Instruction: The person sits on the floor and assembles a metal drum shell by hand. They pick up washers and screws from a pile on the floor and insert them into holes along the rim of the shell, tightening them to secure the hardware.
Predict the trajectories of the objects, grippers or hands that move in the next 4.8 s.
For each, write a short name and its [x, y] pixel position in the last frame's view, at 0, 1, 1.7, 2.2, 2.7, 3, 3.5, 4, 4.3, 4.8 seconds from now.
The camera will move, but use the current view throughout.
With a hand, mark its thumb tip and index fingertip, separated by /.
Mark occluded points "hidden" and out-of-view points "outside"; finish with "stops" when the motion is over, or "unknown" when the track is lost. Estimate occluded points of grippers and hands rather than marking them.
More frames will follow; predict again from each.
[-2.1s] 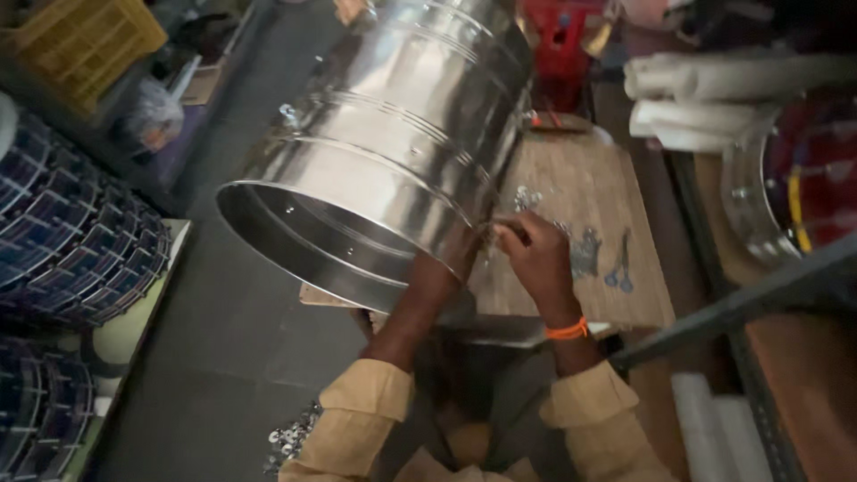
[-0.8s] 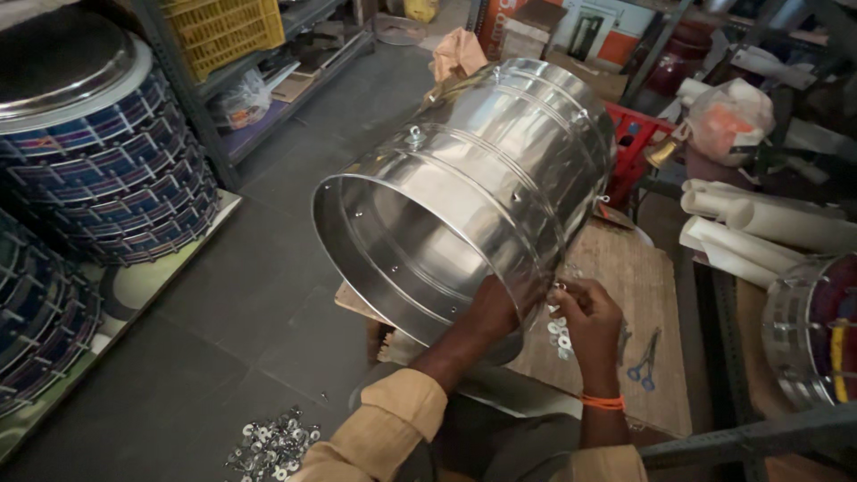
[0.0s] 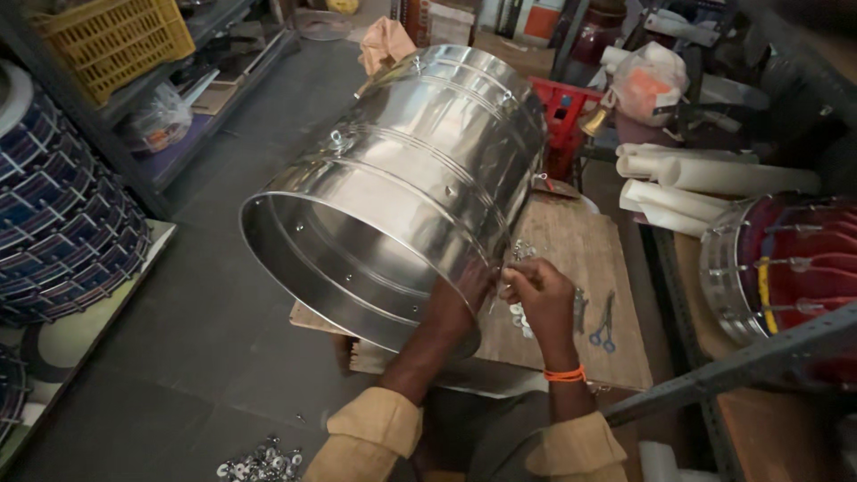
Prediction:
steel drum shell: [399, 194] [407, 198] [427, 192] [427, 176] [425, 191] [417, 184] [416, 182] [410, 183] [412, 179] [403, 181]
left hand: [491, 283]/[497, 267] [495, 278]/[500, 260] [502, 271]/[503, 253] [505, 273]/[504, 261] [502, 279]/[507, 259] [499, 273]/[503, 249] [498, 271]/[502, 240] [484, 287]/[497, 267] [496, 284]/[503, 258] [487, 263]/[499, 265]
right hand: [510, 272]/[510, 268] [514, 275]/[514, 265] [509, 279]/[511, 284] [516, 268]/[516, 270] [520, 275]/[523, 282] [515, 270]/[523, 281] [513, 269]/[523, 280] [514, 268]/[524, 284] [517, 267]/[519, 287] [522, 279]/[515, 263]

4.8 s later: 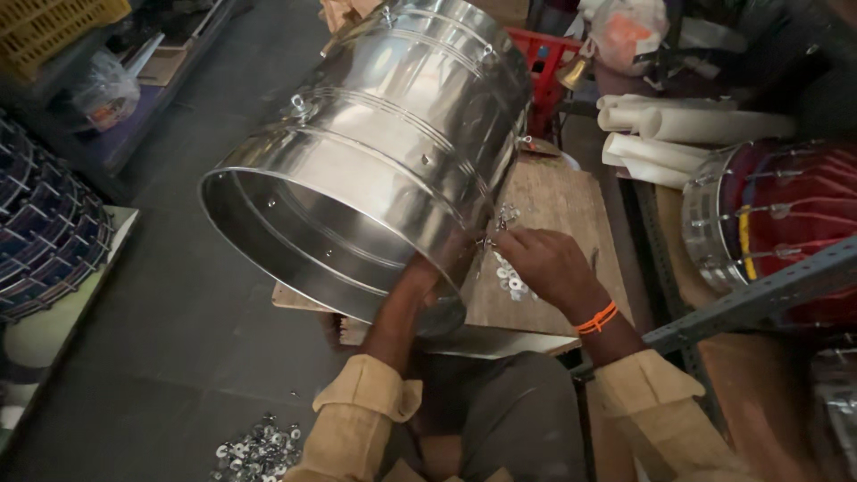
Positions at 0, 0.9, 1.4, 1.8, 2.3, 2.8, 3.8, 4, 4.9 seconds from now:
steel drum shell: [372, 150] [369, 170] [370, 169] [369, 164] [367, 158] [365, 168] stops
left hand: [466, 233]/[478, 235] [476, 233]/[473, 225] [475, 228]/[474, 227] [480, 227]/[480, 231] [467, 225]/[485, 230] [482, 240]/[489, 226] [472, 230]/[478, 215] [474, 232]/[476, 213] [481, 229]/[489, 216]
right hand: [503, 250]/[496, 235] [497, 241]/[505, 238] [501, 245]/[506, 235] [498, 229]/[509, 254] [494, 236]/[505, 237] [505, 239]/[501, 223] [500, 229]/[501, 227] [500, 231]/[501, 230] [501, 232]/[504, 220]

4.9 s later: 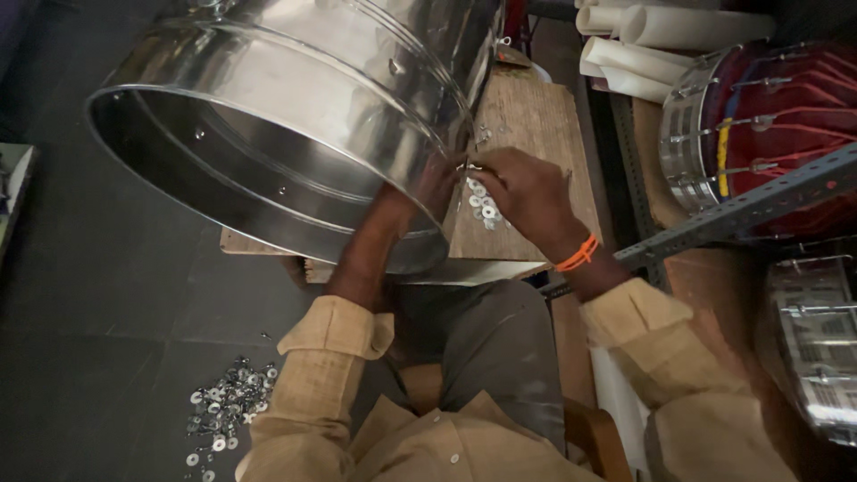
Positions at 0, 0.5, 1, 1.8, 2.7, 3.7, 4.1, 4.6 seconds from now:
left hand: [451, 168]/[458, 152] [448, 163]/[449, 143] [447, 170]/[453, 154] [445, 170]/[448, 147] [452, 181]/[455, 162] [437, 165]/[451, 156] [426, 159]/[441, 150] [428, 159]/[438, 148]

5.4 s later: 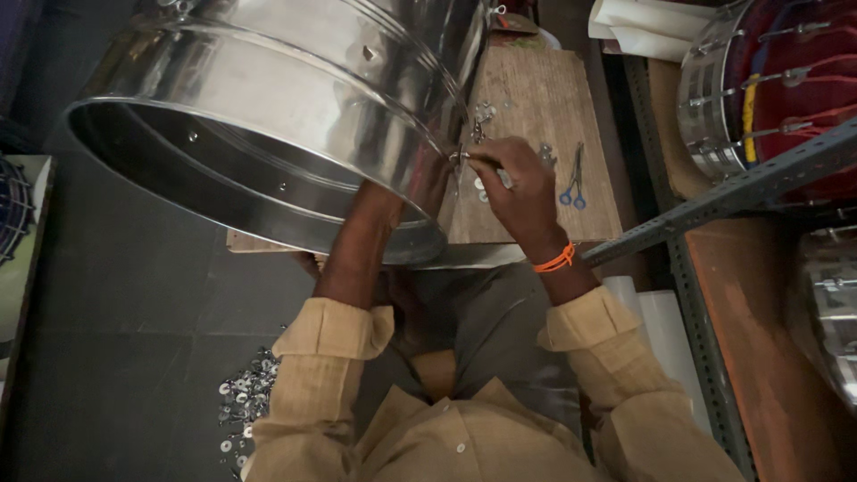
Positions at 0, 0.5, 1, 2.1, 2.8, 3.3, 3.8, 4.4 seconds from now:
left hand: [423, 146]/[425, 123] [417, 160]/[420, 134] [420, 160]/[414, 131] [415, 144]/[412, 124] [407, 130]/[410, 116] [419, 145]/[417, 124] [415, 138]/[415, 116] [411, 135]/[419, 124]
right hand: [472, 160]/[475, 148] [473, 160]/[473, 147] [475, 151]/[482, 179] [475, 142]/[488, 175] [472, 143]/[485, 175] [472, 141]/[484, 172] [475, 138]/[481, 167] [476, 146]/[478, 169]

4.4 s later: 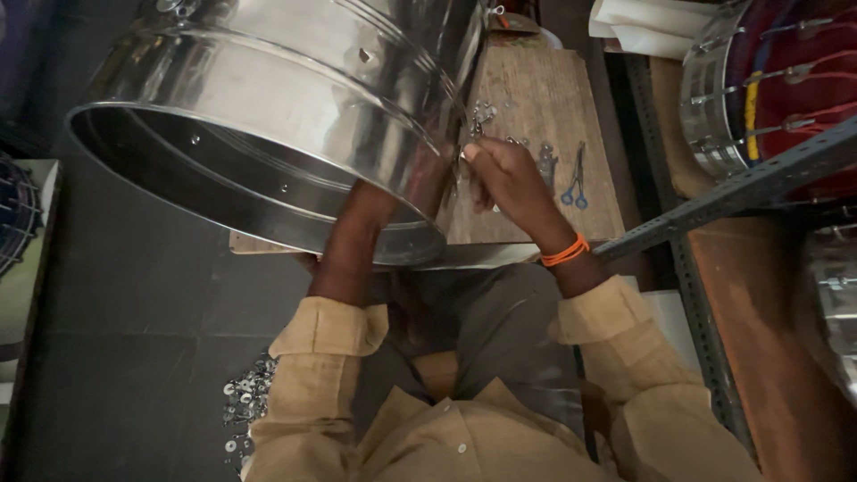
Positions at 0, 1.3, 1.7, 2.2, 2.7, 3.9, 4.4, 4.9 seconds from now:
left hand: [404, 141]/[412, 129] [398, 121]/[415, 111] [398, 134]/[405, 120] [396, 135]/[411, 125] [399, 134]/[418, 125] unknown
right hand: [467, 149]/[470, 172] [471, 145]/[469, 172] [462, 162]/[476, 156] [464, 168]/[468, 148] [455, 165]/[467, 155] [455, 162]/[468, 157] [455, 166]/[470, 171] [462, 167]/[468, 157]

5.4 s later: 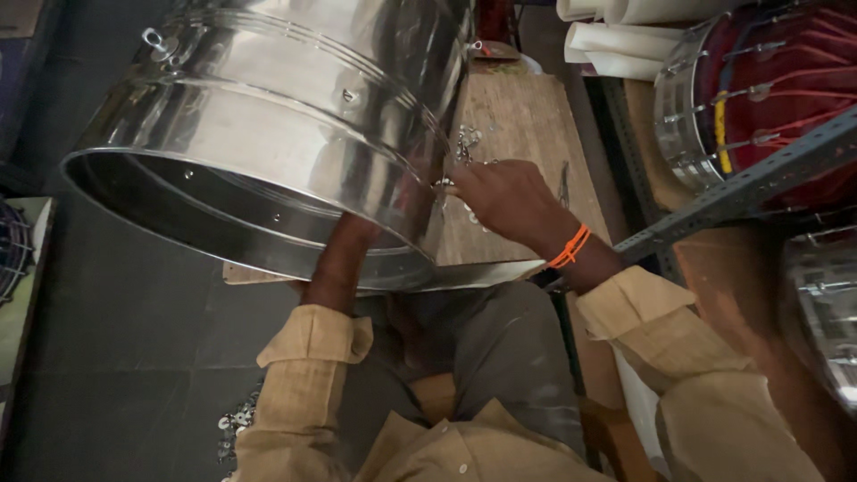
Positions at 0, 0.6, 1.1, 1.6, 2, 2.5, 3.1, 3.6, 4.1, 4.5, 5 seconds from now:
right hand: [454, 191]/[462, 183] [454, 175]/[467, 200] [457, 168]/[459, 193] [465, 186]/[459, 166] [457, 185]/[471, 177] [460, 181]/[471, 176] [457, 163]/[463, 188] [470, 181]/[459, 167] [460, 185]/[465, 171] [462, 187]/[467, 179] [459, 167]/[466, 191]

